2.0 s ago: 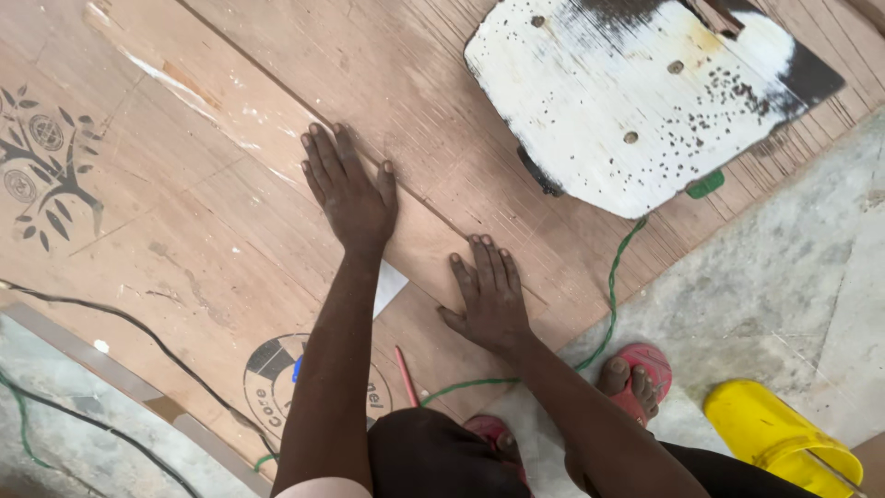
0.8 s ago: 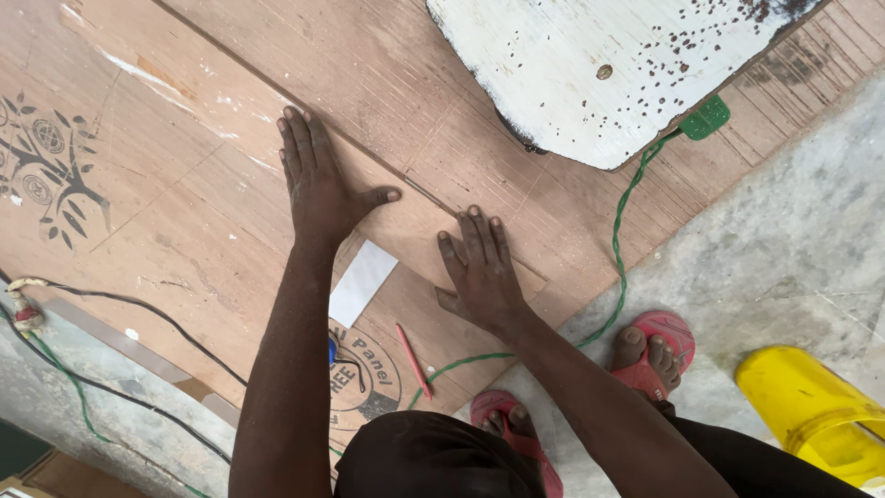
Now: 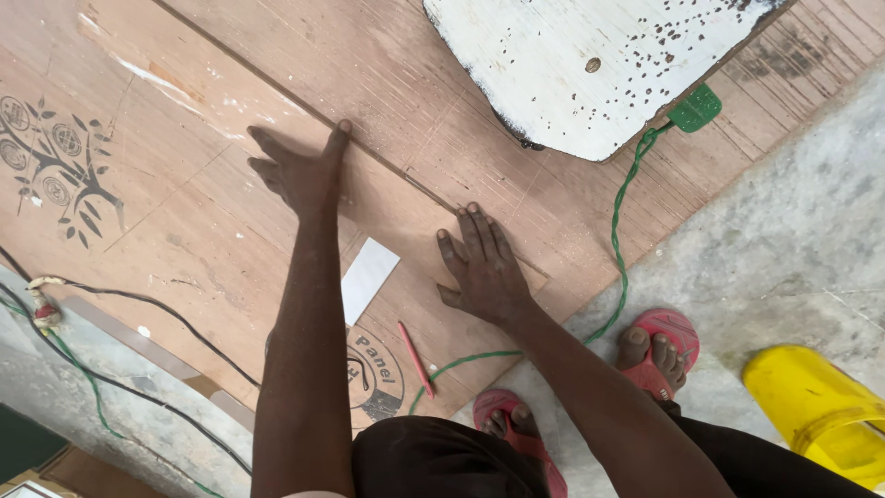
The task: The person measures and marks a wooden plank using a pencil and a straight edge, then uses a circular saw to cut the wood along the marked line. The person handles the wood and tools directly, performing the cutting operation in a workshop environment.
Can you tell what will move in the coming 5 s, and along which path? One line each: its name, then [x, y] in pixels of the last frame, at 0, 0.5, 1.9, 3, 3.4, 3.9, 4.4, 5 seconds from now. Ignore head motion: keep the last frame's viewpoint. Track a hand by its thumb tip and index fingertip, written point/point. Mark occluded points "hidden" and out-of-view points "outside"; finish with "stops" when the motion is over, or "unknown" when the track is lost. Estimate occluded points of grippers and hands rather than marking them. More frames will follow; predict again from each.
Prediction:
long plywood plank: [304, 140] [305, 135] [306, 145] [322, 126] [317, 117] [318, 126] stops
pink pen: [416, 358] [416, 358] [416, 358] [492, 262] [492, 144] [483, 149] [486, 155] [501, 161]
left hand: [347, 130]/[247, 132] [345, 130]/[248, 125] [444, 218]/[341, 153] [447, 204]/[344, 126] [455, 197]/[347, 118] [458, 200]/[348, 126] [462, 202]/[354, 129] [459, 205]/[351, 133]
right hand: [438, 287]/[442, 233] [439, 285]/[444, 232] [450, 286]/[454, 234] [514, 266]/[513, 257] [465, 155]/[464, 155] [457, 160]/[455, 156] [462, 161]/[454, 158] [470, 175]/[469, 174]

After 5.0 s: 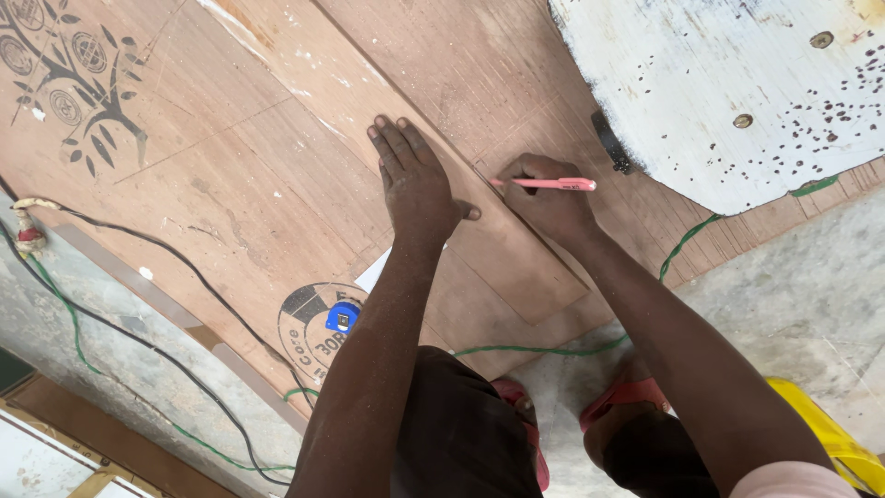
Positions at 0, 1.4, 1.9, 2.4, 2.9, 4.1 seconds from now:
pink pen: [545, 183] [525, 179] [524, 179] [535, 172] [537, 169] [482, 254]
left hand: [485, 212]/[395, 123] [479, 209]/[387, 120] [476, 214]/[385, 124] [479, 216]/[388, 126] [480, 213]/[390, 122] [442, 134]/[335, 117]
right hand: [503, 186]/[502, 184] [491, 177]/[479, 165] [490, 178]/[478, 171] [494, 181]/[490, 179] [500, 183]/[498, 178] [458, 270]/[470, 219]

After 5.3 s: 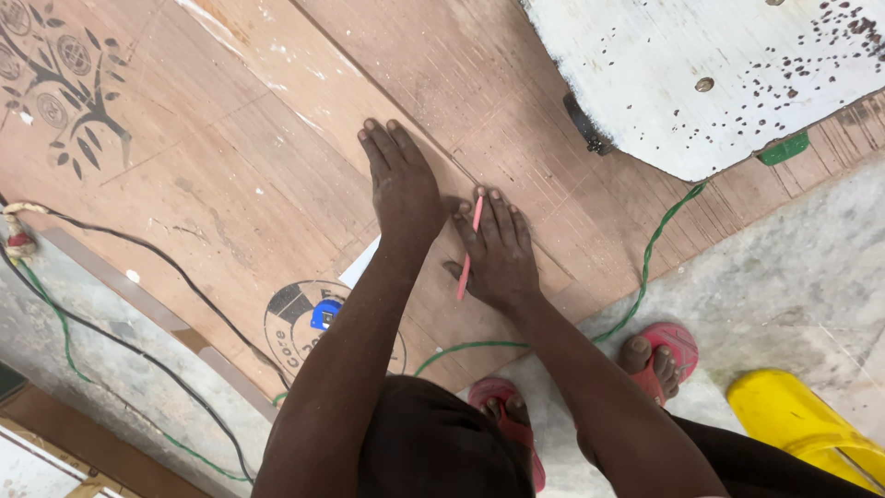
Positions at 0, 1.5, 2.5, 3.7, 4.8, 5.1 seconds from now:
long plywood plank: [346, 111] [357, 107] [361, 104] [387, 135] [375, 128] [362, 136]
pink pen: [470, 246] [525, 161] [545, 184] [490, 271] [497, 278] [494, 283]
white laminate strip: [362, 261] [362, 261] [362, 261] [396, 238] [411, 225] [413, 236]
left hand: [469, 207]/[386, 129] [482, 212]/[399, 123] [478, 215]/[400, 126] [395, 261]/[360, 218] [447, 244]/[398, 190] [439, 243]/[396, 198]
right hand: [448, 270]/[461, 213] [491, 169]/[487, 167] [508, 194]/[507, 201] [463, 282]/[494, 228] [465, 289]/[498, 236] [464, 296]/[491, 240]

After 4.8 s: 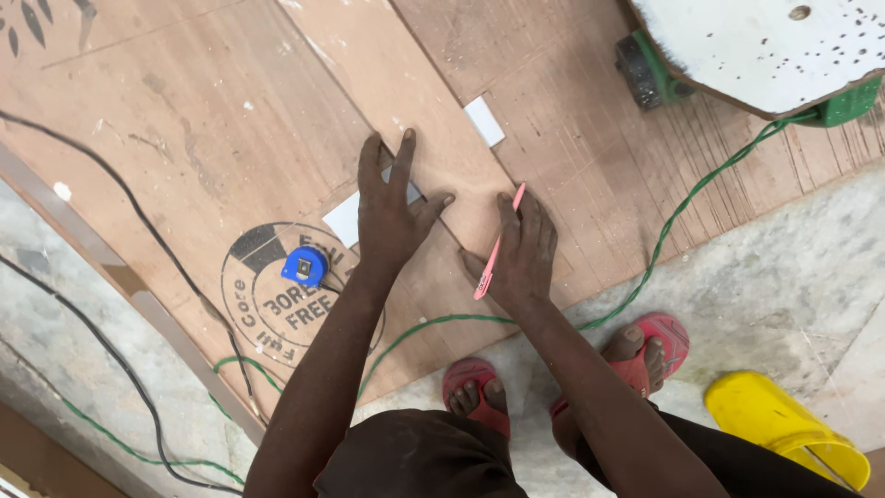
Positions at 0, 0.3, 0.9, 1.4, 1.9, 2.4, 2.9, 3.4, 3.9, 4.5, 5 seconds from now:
long plywood plank: [382, 66] [367, 73] [399, 77] [354, 64] outside [409, 30] outside outside outside outside outside
pink pen: [499, 241] [494, 246] [468, 239] [460, 250] [452, 239] [485, 227] [531, 240] [521, 234] [522, 230] [534, 215] [540, 205]
white laminate strip: [405, 184] [404, 198] [470, 147] [470, 147] [470, 147] [470, 147] [440, 164] [444, 157] [449, 150] [451, 141] [477, 69]
blue tape measure: [304, 267] [304, 267] [315, 251] [209, 204] stops
left hand: [451, 200]/[407, 134] [443, 199]/[403, 143] [340, 243]/[319, 220] [382, 182]/[364, 169] [344, 110]/[353, 134] [404, 148]/[413, 159] [457, 117]/[414, 54] [505, 168]/[489, 86] [500, 159]/[485, 88] [500, 153]/[479, 86] [542, 142]/[507, 13]
right hand: [462, 253]/[504, 195] [461, 260]/[497, 199] [438, 256]/[478, 194] [448, 248]/[457, 207] [435, 223]/[447, 195] [463, 203]/[499, 177] [506, 243]/[568, 178] [502, 236]/[564, 172] [511, 233]/[558, 169] [515, 219]/[564, 151] [517, 211]/[572, 145]

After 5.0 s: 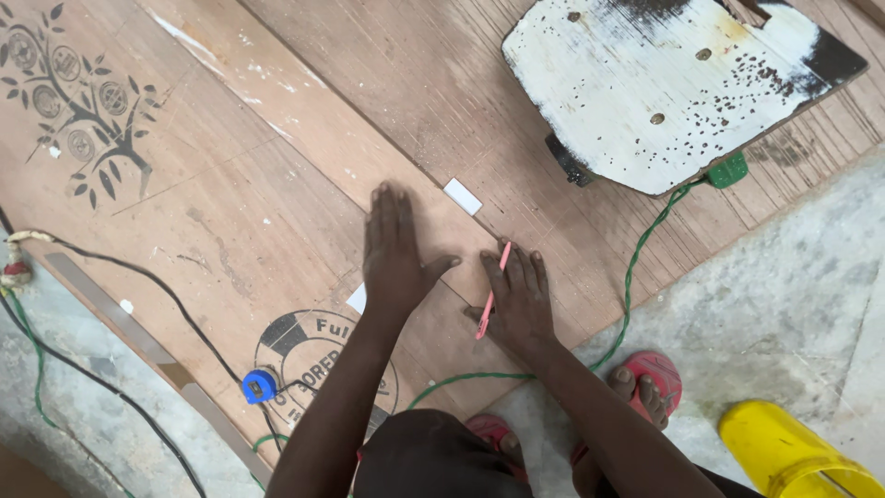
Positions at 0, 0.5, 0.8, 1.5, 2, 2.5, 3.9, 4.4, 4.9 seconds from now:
long plywood plank: [332, 133] [339, 131] [320, 106] [326, 87] [364, 85] [361, 107] [380, 103] [388, 103] [397, 103]
pink pen: [492, 290] [509, 273] [438, 157] [224, 174] [224, 174] [224, 174] hidden hidden hidden
green circular saw with white base: [671, 80] [671, 80] [671, 80] [671, 80] outside [509, 149] [500, 177] [476, 156] [475, 157]
left hand: [461, 262]/[400, 193] [475, 264]/[412, 179] [472, 252]/[421, 167] [465, 227]/[405, 136] [481, 213]/[421, 119] [460, 201]/[410, 124] [443, 149]/[416, 108] [437, 160]/[420, 101] [449, 157]/[424, 101]
right hand: [466, 311]/[488, 253] [509, 270]/[498, 234] [434, 152]/[409, 115] [843, 70]/[828, 78] [853, 20]/[825, 7] [613, 138]/[610, 100] [585, 223]/[578, 188] [565, 197]/[548, 155] [552, 180]/[550, 157]

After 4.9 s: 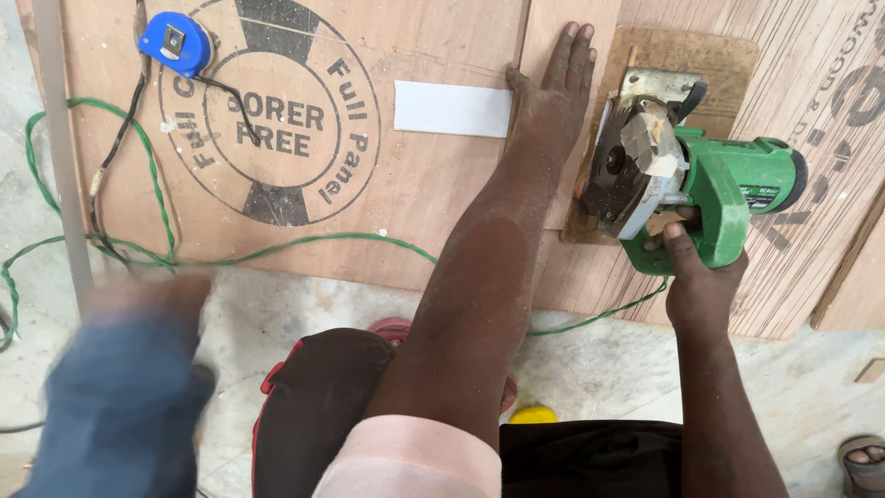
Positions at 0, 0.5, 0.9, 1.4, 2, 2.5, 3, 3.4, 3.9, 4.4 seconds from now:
long plywood plank: [571, 14] [562, 26] [558, 24] [559, 41] [568, 50] [572, 39] [572, 37] [578, 36] [579, 36] [572, 30]
green circular saw with white base: [683, 162] [693, 148] [695, 133] [690, 151] [653, 238] [647, 236] [649, 231] [651, 227] [656, 222] [659, 207]
left hand: [543, 108]/[593, 44] [537, 122]/[586, 54] [535, 123]/[581, 58] [535, 135]/[579, 72] [529, 132]/[585, 79] [530, 127]/[587, 75] [529, 120]/[588, 70] [539, 119]/[591, 72] stops
right hand: [670, 229]/[682, 211] [675, 215]/[688, 194] [676, 203]/[687, 179] [673, 218]/[683, 193] [630, 305]/[640, 289] [629, 302]/[632, 291] [631, 299]/[633, 292] [631, 298]/[636, 288] [637, 291]/[640, 282] [644, 276]/[645, 269]

